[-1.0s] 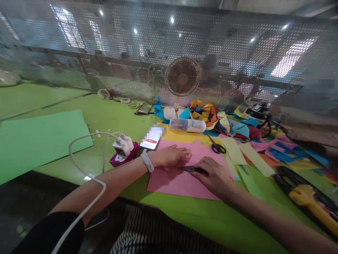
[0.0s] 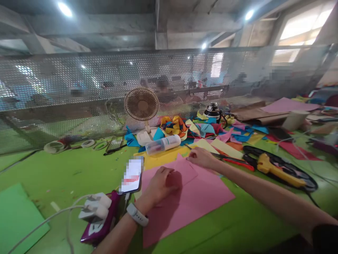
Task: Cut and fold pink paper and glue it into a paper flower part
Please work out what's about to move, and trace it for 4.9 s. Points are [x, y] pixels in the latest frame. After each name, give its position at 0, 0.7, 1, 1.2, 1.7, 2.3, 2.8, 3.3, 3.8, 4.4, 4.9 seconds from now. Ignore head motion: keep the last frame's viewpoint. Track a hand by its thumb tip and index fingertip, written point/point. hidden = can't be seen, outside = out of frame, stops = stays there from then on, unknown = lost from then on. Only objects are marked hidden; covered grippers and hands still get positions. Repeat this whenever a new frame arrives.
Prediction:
pink paper square: [183, 171] [182, 169] [188, 145] [198, 132] [195, 138] [184, 164] [180, 172] [181, 174] [186, 179] [188, 175] [184, 176]
small pink paper rectangle: hidden hidden [170, 172] [172, 159] [128, 141] [110, 156] stops
left hand: [180, 187]/[176, 173] [180, 185]/[172, 162] [172, 170]/[172, 168] [170, 167]/[167, 165] [130, 142]/[131, 142] [176, 157]/[175, 161] [169, 165]/[169, 169] [171, 170]/[172, 172] [186, 185]/[186, 179] [185, 179]/[184, 181] [179, 180]/[172, 185]
right hand: [188, 158]/[191, 159] [181, 159]/[183, 161] [195, 136]/[196, 137] [207, 127]/[206, 129] [202, 132]/[200, 134] [186, 149]/[186, 149] [190, 174]/[184, 173] [196, 178]/[189, 176] [197, 177]/[192, 178] [195, 177]/[196, 178] [195, 176]/[198, 177]

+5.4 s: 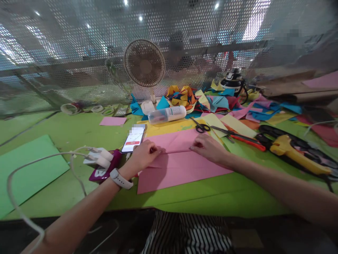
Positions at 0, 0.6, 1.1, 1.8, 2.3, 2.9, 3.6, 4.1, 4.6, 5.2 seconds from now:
pink paper square: [176, 146] [182, 148] [184, 147] [185, 146] [184, 145] [184, 145] [181, 148] [180, 148] [178, 146] [180, 148]
left hand: [162, 150]/[156, 153] [198, 170]/[191, 144] [200, 169]/[191, 145] [198, 170]/[194, 146] [198, 170]/[193, 146] [199, 170]/[193, 146] [197, 171]/[190, 147] [183, 176]/[174, 149] [181, 173]/[174, 148] [173, 178]/[162, 152]
right hand: [191, 147]/[195, 149] [190, 147]/[196, 149] [190, 145]/[197, 148] [195, 146]/[202, 145] [199, 148]/[205, 145] [211, 142]/[218, 142] [195, 170]/[191, 147] [202, 168]/[200, 143] [192, 171]/[187, 146] [210, 168]/[205, 144]

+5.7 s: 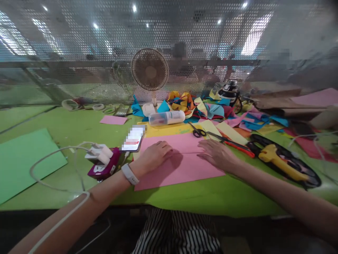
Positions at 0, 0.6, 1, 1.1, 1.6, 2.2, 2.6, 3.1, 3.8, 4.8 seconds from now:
left hand: [173, 154]/[172, 152] [172, 152]/[170, 152] [171, 147]/[172, 149] [170, 147]/[170, 149] [184, 157]/[187, 146] [195, 166]/[187, 146] [195, 167]/[186, 145] [195, 167]/[188, 146] [193, 166]/[186, 146] [195, 166]/[189, 146]
right hand: [198, 155]/[197, 147] [194, 150]/[193, 152] [193, 147]/[194, 149] [193, 147]/[195, 148] [192, 147]/[196, 149] [192, 148]/[195, 150] [192, 148]/[196, 149] [194, 146]/[202, 148] [185, 159]/[183, 145] [196, 145]/[201, 148]

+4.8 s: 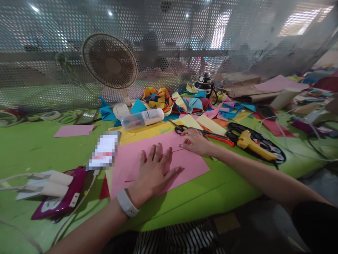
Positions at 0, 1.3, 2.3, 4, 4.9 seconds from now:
left hand: [180, 170]/[172, 148] [180, 170]/[171, 150] [164, 180]/[150, 154] [154, 169]/[146, 158] [150, 164]/[137, 174]
right hand: [179, 146]/[185, 147] [186, 144]/[189, 144] [184, 170]/[180, 145] [172, 157]/[182, 153] [173, 157]/[185, 155]

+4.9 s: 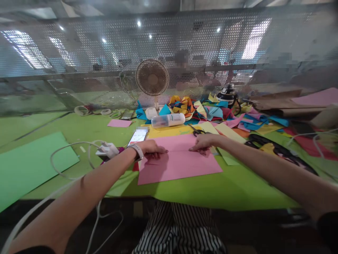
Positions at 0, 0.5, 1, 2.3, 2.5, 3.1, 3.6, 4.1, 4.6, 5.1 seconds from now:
pink paper square: [177, 145] [174, 145] [176, 136] [179, 140] [180, 140] [180, 137] [184, 135] [184, 136] [181, 131] [181, 131]
left hand: [170, 152]/[159, 158] [163, 147]/[154, 158] [180, 134]/[180, 141] [179, 139]/[180, 143] [179, 140]/[181, 141] [184, 144]/[180, 147] [185, 145]/[189, 144] [187, 146]/[189, 146] [182, 138]/[183, 138] [182, 139]/[183, 138]
right hand: [189, 152]/[200, 153] [189, 151]/[191, 146] [184, 141]/[188, 144] [186, 149]/[176, 149] [187, 149]/[178, 150] [187, 150]/[180, 148] [187, 139]/[189, 140] [188, 138]/[187, 137] [189, 134]/[189, 136] [191, 134]/[191, 136]

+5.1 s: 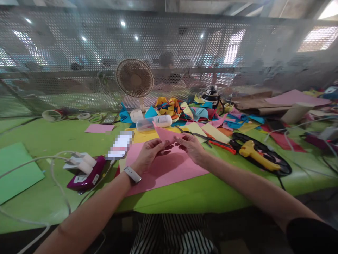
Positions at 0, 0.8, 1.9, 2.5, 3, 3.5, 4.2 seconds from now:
pink paper square: [166, 135] [166, 135] [164, 142] [162, 141] [163, 140] [163, 140] [165, 145]
left hand: [168, 143]/[169, 142] [167, 143]/[167, 143] [171, 148]/[172, 149] [169, 146]/[171, 146] [169, 148]/[170, 149] [166, 148]/[168, 151] [168, 154]/[170, 158]
right hand: [176, 137]/[177, 140] [178, 136]/[177, 139] [174, 142]/[173, 144] [172, 142]/[175, 146] [172, 142]/[176, 148] [172, 143]/[173, 148] [171, 152]/[174, 156]

